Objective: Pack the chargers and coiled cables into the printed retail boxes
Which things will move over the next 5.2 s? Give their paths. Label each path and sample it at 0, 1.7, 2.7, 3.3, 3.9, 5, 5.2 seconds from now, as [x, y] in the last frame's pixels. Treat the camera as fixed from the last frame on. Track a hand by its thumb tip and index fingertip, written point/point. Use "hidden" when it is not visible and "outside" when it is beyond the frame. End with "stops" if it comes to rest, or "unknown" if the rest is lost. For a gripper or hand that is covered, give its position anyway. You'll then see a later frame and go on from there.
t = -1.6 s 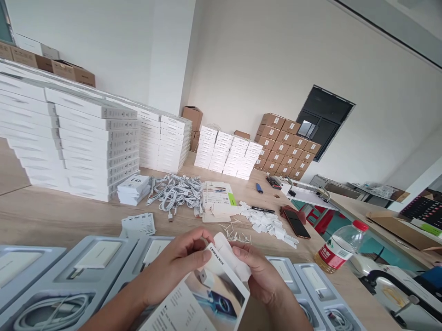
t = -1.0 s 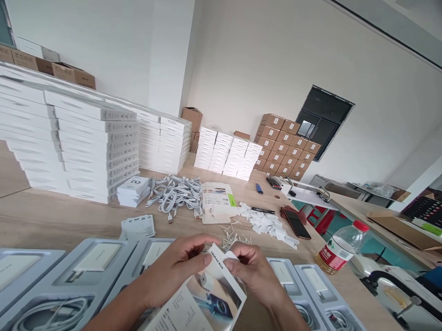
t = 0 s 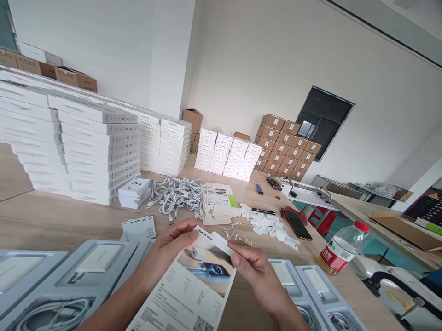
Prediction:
printed white retail box: [190, 290] [123, 190] [120, 209] [130, 201] [149, 198] [149, 188] [150, 192]
plastic tray with charger and coiled cable: [139, 260] [139, 260] [139, 260] [139, 260] [139, 260] [141, 296] [183, 241]
small white instruction card: hidden hidden hidden [170, 217] [203, 192] hidden hidden
left hand: [201, 229]/[203, 231] [107, 199]/[107, 195] [93, 204]/[91, 206] [96, 204]/[104, 192] [112, 205]/[113, 207] [132, 209]/[132, 195] [137, 210]/[137, 199]
right hand: [232, 255]/[220, 253] [200, 247]/[198, 250] unknown

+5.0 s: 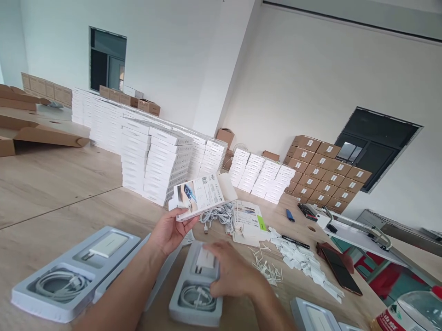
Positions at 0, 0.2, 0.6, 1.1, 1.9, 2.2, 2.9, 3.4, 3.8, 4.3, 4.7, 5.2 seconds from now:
printed white retail box: [202, 195] [202, 198] [228, 220] [226, 211] [230, 242] [223, 252] [213, 264] [215, 270] [216, 271] [215, 274] [216, 269] [218, 267]
plastic tray with charger and coiled cable: [198, 283] [235, 246] [263, 222] hidden hidden hidden hidden hidden hidden hidden hidden hidden
left hand: [190, 210]/[190, 199] [192, 211]/[192, 202] [220, 229]/[219, 221] [223, 224]/[218, 209] [225, 223]/[218, 201] [220, 218]/[217, 205] [220, 223]/[223, 210] [225, 235]/[231, 221] [227, 235]/[228, 216] [225, 237]/[230, 221] [222, 225]/[224, 216] [220, 225]/[221, 214]
right hand: [214, 297]/[205, 245] [245, 253]/[241, 218] [268, 226]/[279, 214] [252, 216]/[259, 204] [254, 221]/[251, 208] [249, 221]/[242, 217] [244, 226]/[244, 222] [243, 228]/[240, 232] [238, 233]/[240, 236] [240, 237]/[241, 239] [247, 231]/[237, 226] [252, 231]/[237, 225]

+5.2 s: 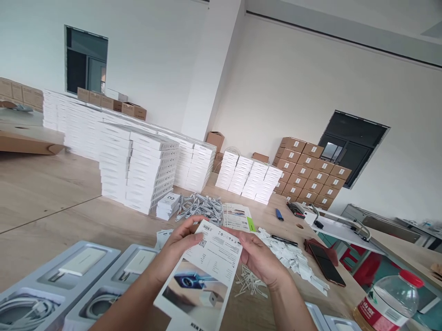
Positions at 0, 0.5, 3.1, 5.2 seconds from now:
printed white retail box: [202, 276] [213, 250] hidden [211, 261]
stack of small white cards: [168, 206] [168, 206] hidden [207, 211]
right hand: [236, 235]/[222, 230] [236, 229]/[231, 216] unknown

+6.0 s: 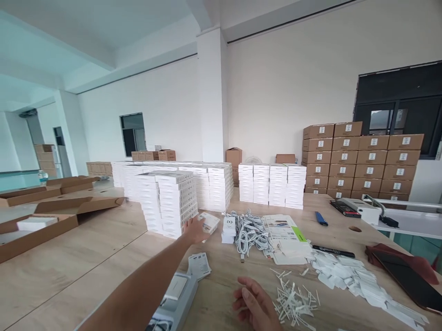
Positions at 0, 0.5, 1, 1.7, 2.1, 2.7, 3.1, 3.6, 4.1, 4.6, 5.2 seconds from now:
printed retail box with green stripe: [286, 237] [286, 237] [286, 237] [276, 235] [280, 239] [222, 313] outside outside outside outside outside
left hand: [209, 228]/[206, 219] [209, 237]/[206, 228] [243, 273]/[250, 259] [233, 272]/[237, 269] [231, 263]/[233, 268] [225, 287]/[236, 274] [245, 304]/[258, 301] [243, 322]/[248, 321] [247, 325]/[255, 322] outside outside/[261, 330]

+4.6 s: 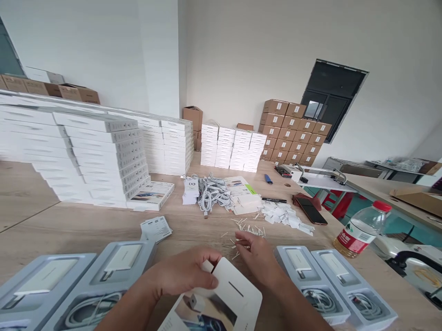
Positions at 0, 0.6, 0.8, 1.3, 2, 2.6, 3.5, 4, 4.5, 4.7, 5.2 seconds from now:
printed retail box with green stripe: [214, 303] [200, 312] [197, 314] [199, 316] [196, 319] [193, 313] [205, 310] [200, 307] [205, 308] stops
small white hang tab: hidden hidden hidden hidden [276, 212] [222, 242] [230, 242] [222, 247] [226, 251] stops
left hand: [220, 285]/[227, 279] [212, 282]/[224, 272] [215, 283]/[222, 272] [216, 285]/[222, 275] [217, 281]/[222, 276] [215, 236]/[221, 263] [230, 257]/[220, 261] [225, 246]/[211, 258] [226, 250]/[216, 266] [227, 253]/[218, 268] [228, 253]/[219, 268]
right hand: [239, 245]/[233, 234] [240, 235]/[235, 233] [267, 223]/[264, 221] [271, 225]/[273, 224] [279, 216]/[272, 213] [228, 239]/[221, 237] [234, 236]/[234, 236] [231, 245]/[220, 246] [229, 249]/[223, 257] [230, 250]/[224, 258] [232, 251]/[228, 264]

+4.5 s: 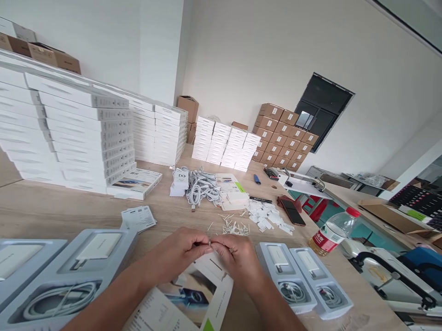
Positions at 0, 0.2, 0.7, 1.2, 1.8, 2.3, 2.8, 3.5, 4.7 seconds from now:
printed retail box with green stripe: [188, 299] [187, 300] [188, 300] [187, 301] [183, 295] [194, 283] [192, 281] [195, 278] [204, 276]
small white hang tab: [211, 246] [211, 245] [211, 247] [213, 249] [213, 245] [217, 233] [212, 233] hidden hidden
left hand: [212, 244]/[199, 259] [212, 247]/[201, 261] [213, 247]/[202, 262] [213, 250]/[198, 263] [207, 242]/[194, 252] [202, 236]/[202, 223] [200, 232]/[203, 233] [209, 237]/[205, 238] [210, 235]/[199, 243]
right hand: [215, 243]/[207, 251] [215, 244]/[208, 252] [217, 246]/[212, 258] [223, 245]/[224, 261] [240, 230]/[231, 232] [227, 231]/[222, 233] [221, 238]/[213, 242] [219, 238]/[222, 218] [221, 240]/[227, 229]

